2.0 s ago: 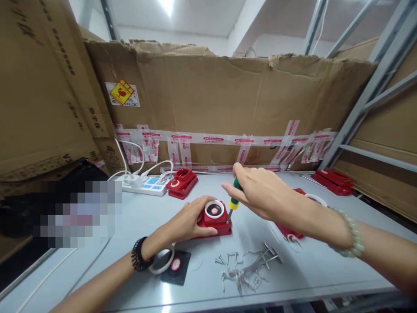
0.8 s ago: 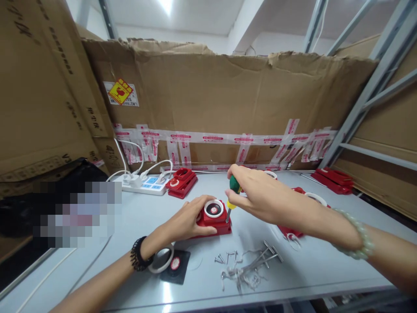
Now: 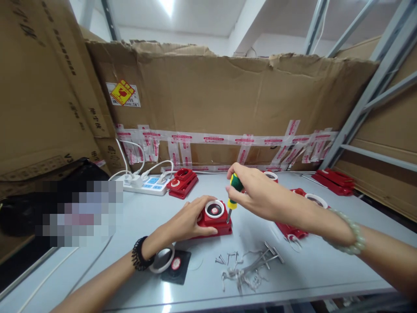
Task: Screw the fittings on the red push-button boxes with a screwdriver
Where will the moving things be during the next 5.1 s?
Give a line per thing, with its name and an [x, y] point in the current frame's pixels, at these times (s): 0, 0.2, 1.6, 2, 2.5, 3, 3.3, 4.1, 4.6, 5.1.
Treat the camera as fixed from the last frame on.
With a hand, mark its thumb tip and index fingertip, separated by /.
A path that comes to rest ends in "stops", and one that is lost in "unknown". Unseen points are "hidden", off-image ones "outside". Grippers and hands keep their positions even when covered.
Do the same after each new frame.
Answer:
right hand: [232, 187]/[232, 184] [231, 185]/[231, 180] [237, 186]/[237, 182] [237, 186]/[236, 182] [242, 183]/[242, 181] [230, 190]/[235, 186] [227, 188]/[233, 182] [234, 188]/[232, 178] [231, 187]/[228, 177] [234, 183]/[230, 172]

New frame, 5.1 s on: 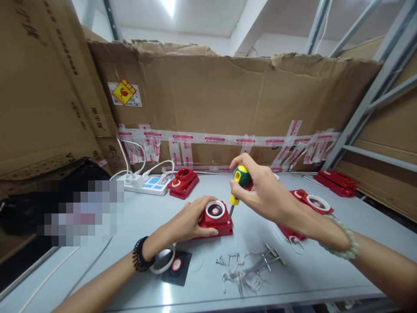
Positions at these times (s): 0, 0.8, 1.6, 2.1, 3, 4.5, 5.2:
green and yellow screwdriver: [236, 194] [237, 216] [236, 216] [240, 231] [250, 194] [233, 181] [229, 180]
red push-button box with white ring: [215, 220] [214, 220] [214, 221] [214, 221] [207, 213] stops
left hand: [219, 233]/[221, 204] [218, 234]/[220, 205] [218, 234]/[220, 204] [217, 233]/[220, 204] [209, 218]/[208, 191] [205, 220]/[203, 193] [207, 223]/[207, 201]
right hand: [236, 184]/[232, 173] [229, 222]/[230, 220] [228, 222]/[232, 221] [236, 238]/[232, 241] [240, 179]/[241, 161] [226, 170]/[233, 167] [224, 168]/[229, 167]

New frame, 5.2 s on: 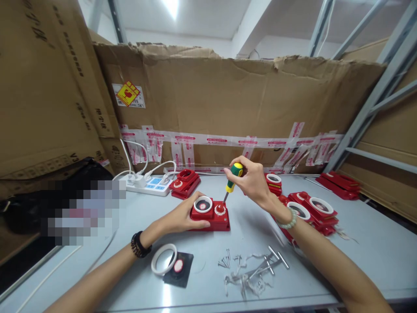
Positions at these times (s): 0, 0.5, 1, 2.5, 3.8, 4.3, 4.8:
left hand: [210, 224]/[209, 203] [209, 225]/[209, 203] [209, 224]/[209, 203] [214, 232]/[212, 210] stops
right hand: [227, 169]/[232, 169] [234, 165]/[238, 166] [234, 165]/[238, 167] [229, 175]/[238, 177] [228, 175]/[234, 176] [227, 176]/[228, 171] [232, 179]/[229, 174]

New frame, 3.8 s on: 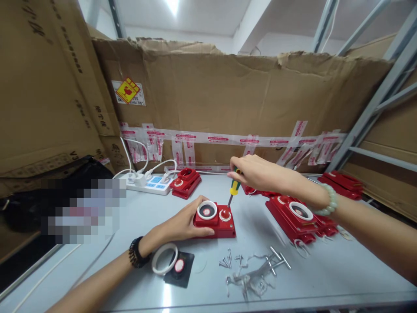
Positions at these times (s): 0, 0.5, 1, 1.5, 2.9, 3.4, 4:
right hand: [230, 174]/[236, 176] [229, 176]/[230, 171] [234, 179]/[231, 173] [231, 177]/[229, 172] [233, 178]/[231, 170] [233, 176]/[232, 173] [231, 171]/[236, 170]

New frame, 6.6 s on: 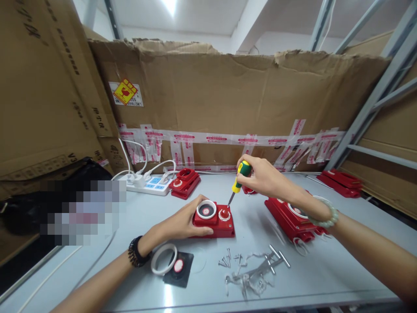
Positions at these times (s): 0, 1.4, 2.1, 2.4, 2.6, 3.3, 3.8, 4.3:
green and yellow screwdriver: [239, 181] [234, 180] [235, 176] [243, 198] [242, 215] [248, 211] [245, 198] [246, 196]
left hand: [213, 233]/[212, 210] [213, 232]/[212, 210] [212, 233]/[212, 209] [213, 233]/[213, 210] [212, 233]/[213, 205] [234, 255]/[227, 251] [213, 229]/[215, 197] [230, 288]/[231, 251]
right hand: [239, 176]/[240, 173] [230, 172]/[236, 170] [232, 166]/[236, 162] [241, 187]/[244, 182] [240, 207]/[242, 201] [246, 200]/[251, 196] [244, 188]/[248, 186] [246, 187]/[249, 184]

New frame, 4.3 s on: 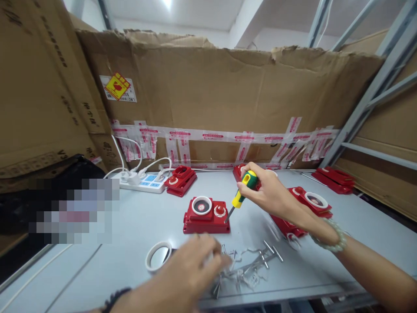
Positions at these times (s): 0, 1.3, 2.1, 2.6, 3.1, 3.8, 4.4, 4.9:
left hand: [224, 284]/[225, 248] [224, 272]/[227, 274] [217, 263]/[235, 246] [215, 259]/[240, 245] [213, 223]/[214, 201] stops
right hand: [241, 184]/[244, 181] [242, 189]/[247, 186] [239, 189]/[245, 186] [238, 190]/[242, 186] [234, 191]/[236, 187] [236, 179]/[239, 178] [236, 182]/[242, 182] [234, 189]/[237, 188]

